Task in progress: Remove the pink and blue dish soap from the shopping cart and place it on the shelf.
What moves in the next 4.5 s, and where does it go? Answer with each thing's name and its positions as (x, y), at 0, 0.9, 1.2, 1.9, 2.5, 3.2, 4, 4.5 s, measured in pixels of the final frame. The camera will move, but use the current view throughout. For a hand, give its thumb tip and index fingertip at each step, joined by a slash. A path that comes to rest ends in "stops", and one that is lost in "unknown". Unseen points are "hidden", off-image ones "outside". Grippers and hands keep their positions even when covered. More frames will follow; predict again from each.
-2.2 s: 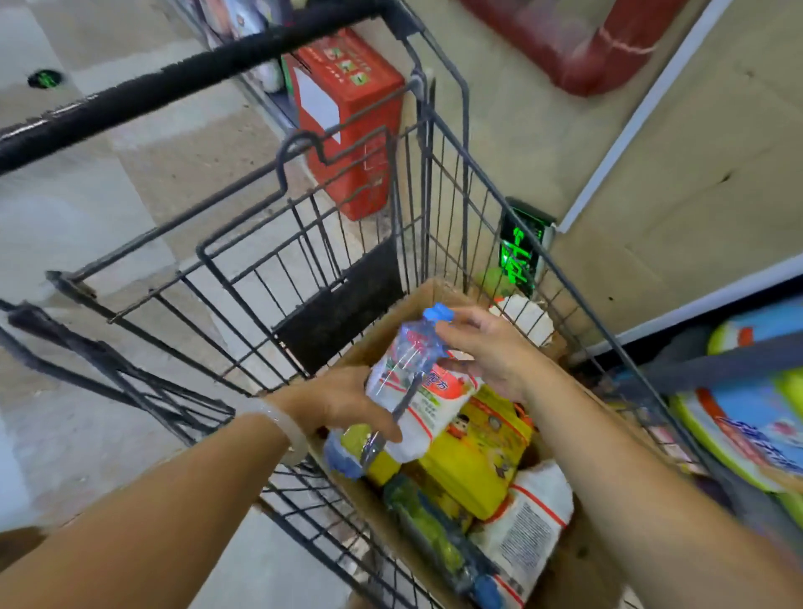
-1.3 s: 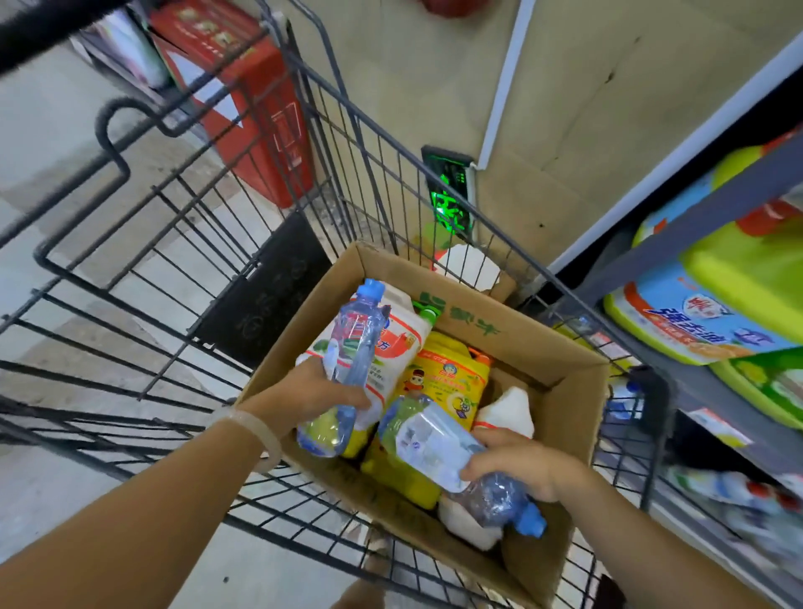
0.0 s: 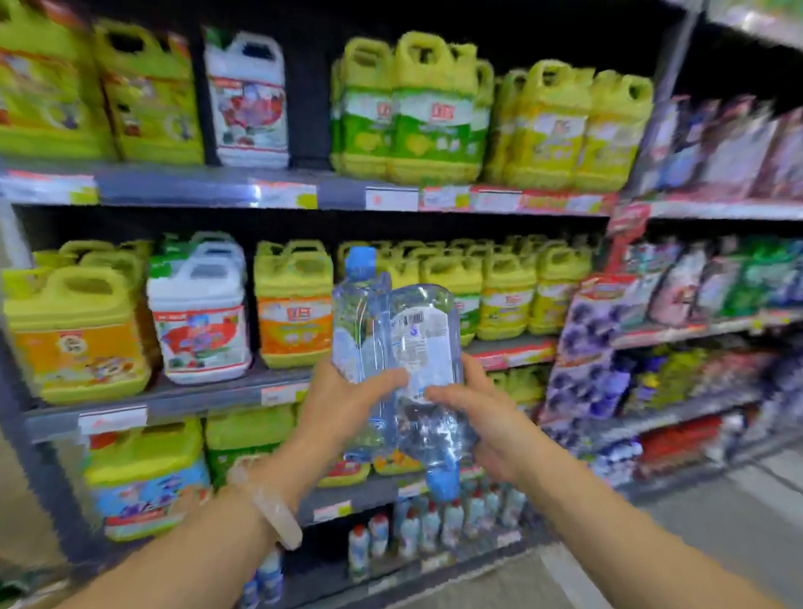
clear blue dish soap bottle: (364, 352) (656, 218) (683, 209) (700, 155) (684, 151) stops
clear blue dish soap bottle: (427, 377) (702, 237) (723, 224) (726, 179) (734, 174) (737, 184) (730, 155) (710, 156)
left hand: (400, 380)/(386, 362) (689, 231)/(652, 228) (718, 218)/(678, 214) (726, 164)/(676, 159) (695, 165)/(659, 154) (693, 184)/(726, 155) (717, 179)/(699, 159) (705, 170)/(687, 156)
right hand: (416, 402)/(421, 362) (692, 243)/(696, 224) (714, 232)/(714, 212) (725, 182)/(709, 170) (735, 175)/(711, 166) (723, 179)/(719, 177) (722, 173)/(708, 171) (695, 185)/(700, 177)

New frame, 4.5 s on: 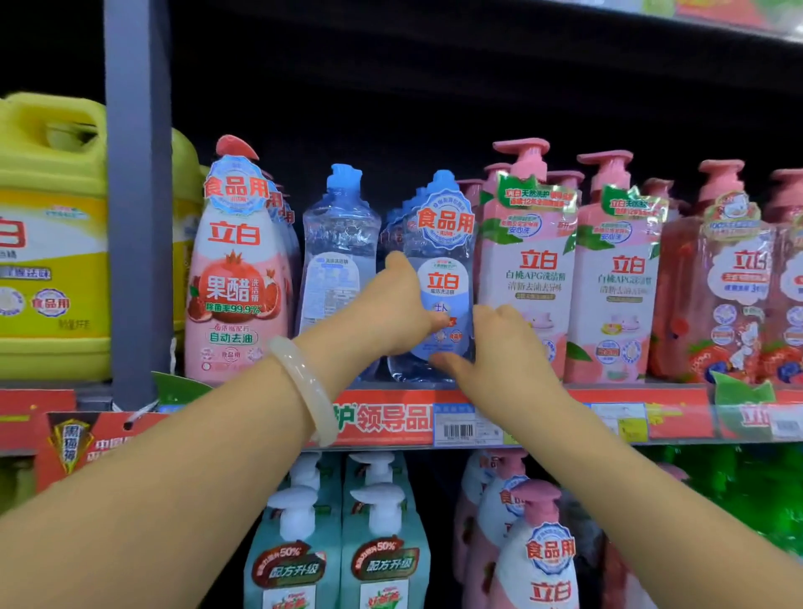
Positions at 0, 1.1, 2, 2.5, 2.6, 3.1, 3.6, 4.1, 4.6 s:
left hand: (449, 311)/(411, 276) (361, 330)/(334, 289) (336, 341)/(318, 312) (316, 336)/(281, 339) (312, 333)/(284, 335) (392, 329)/(315, 231) (389, 322)/(311, 231) (337, 403)/(306, 336) (308, 370)/(309, 323)
right hand: (432, 346)/(462, 325) (396, 339)/(379, 289) (324, 351)/(355, 280) (338, 342)/(363, 307) (350, 340)/(368, 303) (412, 351)/(461, 292) (407, 352)/(460, 289) (361, 395)/(370, 347) (334, 319)/(361, 294)

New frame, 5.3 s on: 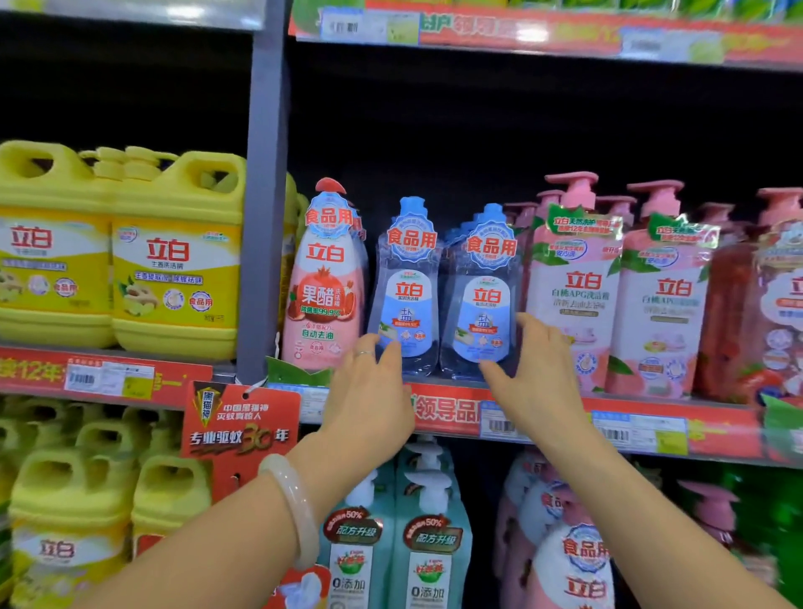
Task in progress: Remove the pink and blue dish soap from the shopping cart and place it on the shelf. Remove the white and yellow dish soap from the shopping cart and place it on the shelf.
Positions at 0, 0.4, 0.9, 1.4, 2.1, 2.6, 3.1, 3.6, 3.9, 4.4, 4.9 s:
left hand: (406, 373)/(395, 328) (314, 421)/(316, 379) outside unknown
right hand: (484, 361)/(509, 317) (349, 390)/(358, 347) outside unknown

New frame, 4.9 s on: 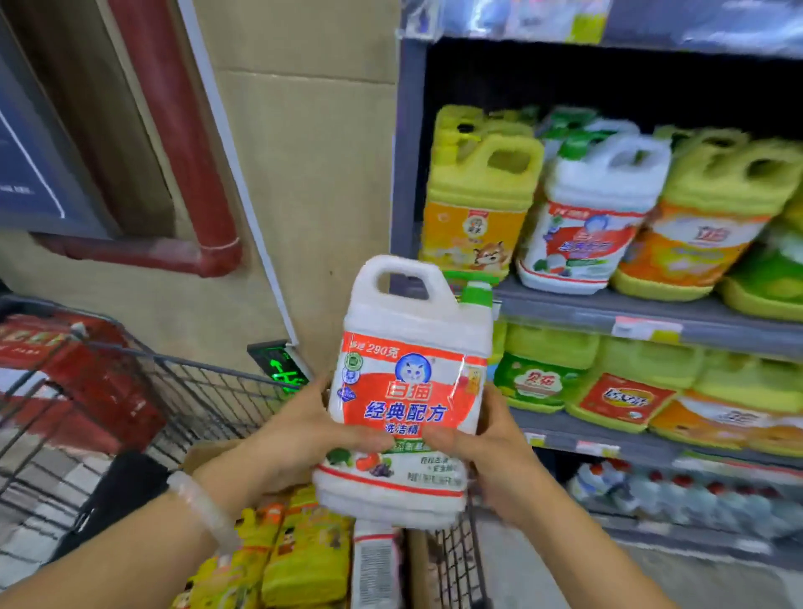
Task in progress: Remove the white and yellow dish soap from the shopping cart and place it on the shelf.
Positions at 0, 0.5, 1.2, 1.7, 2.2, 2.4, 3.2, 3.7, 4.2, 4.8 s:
white dish soap jug with green pump: (404, 396) outside outside outside outside outside outside outside outside outside
left hand: (393, 466)/(387, 402) outside outside outside outside outside outside outside outside outside
right hand: (415, 450)/(443, 384) outside outside outside outside outside outside outside outside outside

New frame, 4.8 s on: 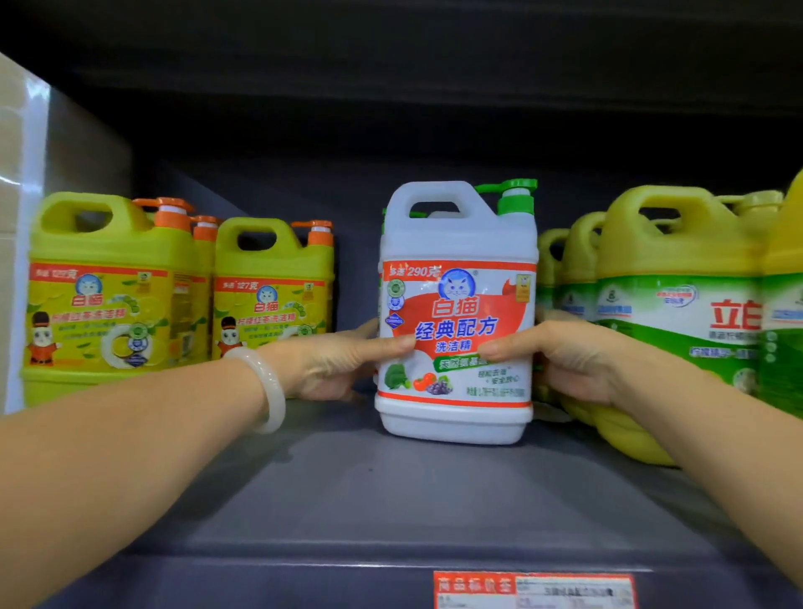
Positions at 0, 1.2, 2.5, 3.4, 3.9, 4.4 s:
left hand: (427, 354)/(430, 332) (421, 415)/(402, 381) unknown
right hand: (477, 363)/(460, 328) (487, 350)/(501, 335) unknown

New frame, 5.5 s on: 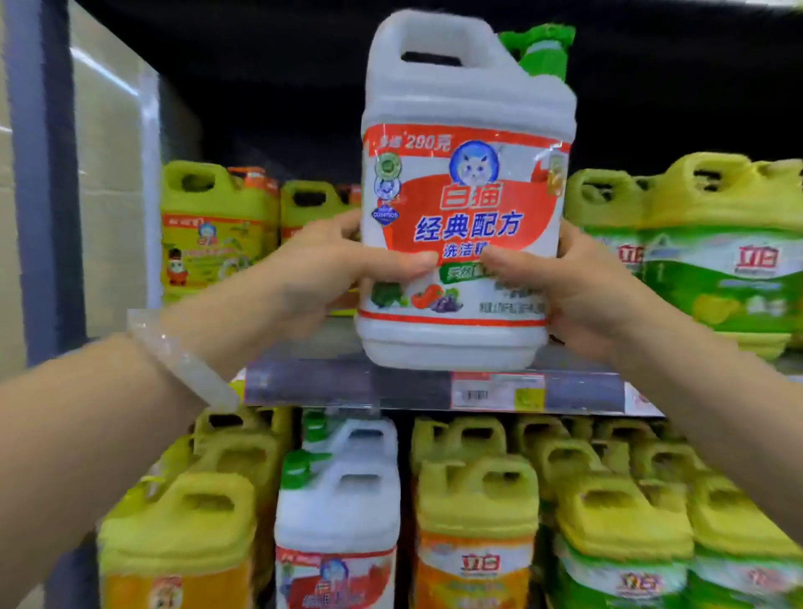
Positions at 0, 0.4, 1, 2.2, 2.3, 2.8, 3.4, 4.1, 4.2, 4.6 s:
white dish soap jug with green pump: (462, 201) (485, 247) (480, 252) (477, 252) (477, 250) (477, 247) (273, 334) hidden hidden hidden
left hand: (439, 286)/(433, 236) (470, 285)/(458, 259) (447, 219)/(453, 247) (449, 330)/(454, 284) (450, 330)/(453, 286) (413, 348)/(372, 250) outside unknown
right hand: (467, 270)/(481, 228) (493, 281)/(490, 254) (544, 242)/(483, 245) (493, 324)/(476, 271) (495, 325)/(475, 271) (477, 323)/(522, 225) outside unknown

